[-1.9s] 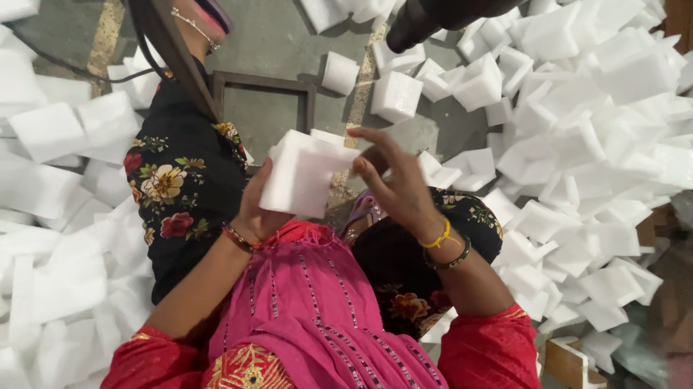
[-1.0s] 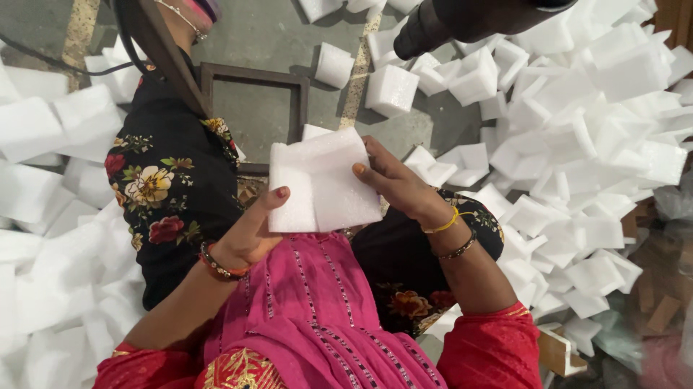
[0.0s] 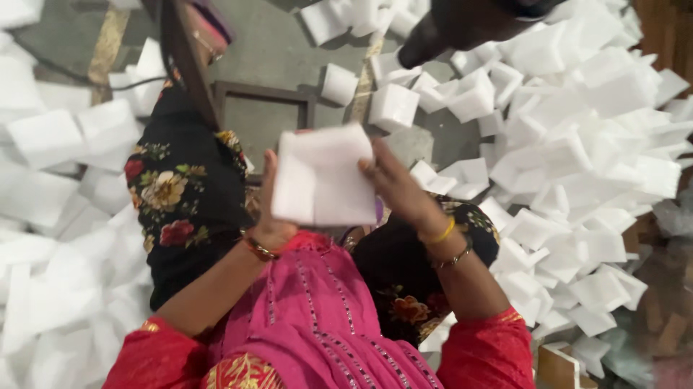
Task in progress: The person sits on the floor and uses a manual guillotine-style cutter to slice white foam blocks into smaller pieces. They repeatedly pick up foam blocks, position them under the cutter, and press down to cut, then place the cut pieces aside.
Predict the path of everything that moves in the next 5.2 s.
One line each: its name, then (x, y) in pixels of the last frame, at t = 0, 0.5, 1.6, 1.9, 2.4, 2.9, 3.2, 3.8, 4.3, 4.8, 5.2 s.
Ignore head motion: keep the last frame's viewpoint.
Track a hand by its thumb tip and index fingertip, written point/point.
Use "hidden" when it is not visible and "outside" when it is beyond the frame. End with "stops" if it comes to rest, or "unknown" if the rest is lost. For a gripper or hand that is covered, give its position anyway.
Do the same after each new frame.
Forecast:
white foam corner piece: (324, 176) (318, 213) (369, 108) (299, 236) (371, 194) hidden hidden hidden hidden hidden hidden
flat white foam square: (45, 137) (45, 137) (45, 137) (45, 137) (45, 137) (26, 124) outside (328, 149) (335, 141) (316, 105) (286, 134)
L-shaped white foam piece: hidden hidden hidden hidden hidden outside outside outside outside (272, 162) (301, 189)
left hand: (273, 154)/(311, 147) (258, 200)/(302, 170) (260, 145)/(291, 112) (237, 185)/(294, 165) (202, 166)/(208, 155) (53, 126)/outside (23, 137)/outside (124, 13)/(123, 6) outside (208, 185)/(158, 140) (213, 169)/(198, 130)
right hand: (367, 156)/(375, 130) (347, 188)/(340, 165) (403, 83)/(400, 83) (305, 213)/(309, 183) (409, 177)/(419, 155) (549, 211)/(540, 214) (526, 201)/(528, 195) (317, 185)/(309, 165) (324, 166)/(318, 151) (331, 194)/(308, 144) (333, 199)/(312, 175)

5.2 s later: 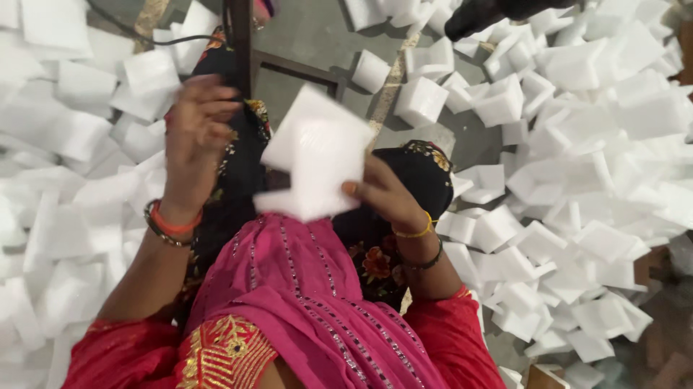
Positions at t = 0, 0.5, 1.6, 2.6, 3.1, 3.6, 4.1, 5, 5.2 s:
flat white foam square: (314, 121) (356, 127) (346, 172) (432, 68) (430, 98) (373, 134) (347, 132) (420, 56) (430, 75)
L-shaped white foam piece: (319, 173) (279, 127) (306, 153) (405, 55) (393, 84) (336, 132) (315, 120) (398, 49) (397, 65)
left hand: (242, 137)/(236, 98) (279, 148)/(264, 115) (305, 143)/(298, 117) (397, 14)/outside (372, 78)/(394, 38) (359, 185)/(336, 91) (321, 141)/(313, 85) (410, 56)/(412, 51) (390, 49)/(400, 22)
right hand: (348, 186)/(332, 162) (369, 149)/(375, 119) (326, 215)/(397, 151) (473, 64)/(485, 36) (417, 121)/(484, 80) (366, 163)/(413, 104) (347, 168)/(395, 117) (427, 53)/(444, 30) (437, 78)/(481, 52)

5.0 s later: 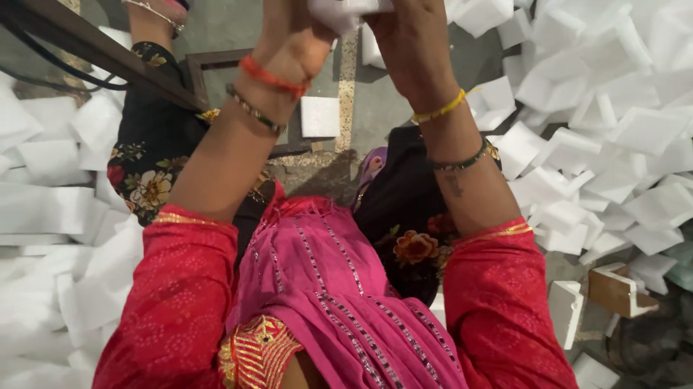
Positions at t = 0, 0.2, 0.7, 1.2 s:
flat white foam square: (360, 9) (376, 30) (332, 151) (341, 147)
L-shaped white foam piece: (330, 13) (333, 36) (308, 121) (311, 167)
left hand: (348, 13)/(350, 5) (318, 21)/outside (295, 176)/(295, 133) (300, 161)/(313, 139)
right hand: (363, 5)/outside (383, 34)/outside (336, 194)/(377, 138) (341, 192)/(329, 125)

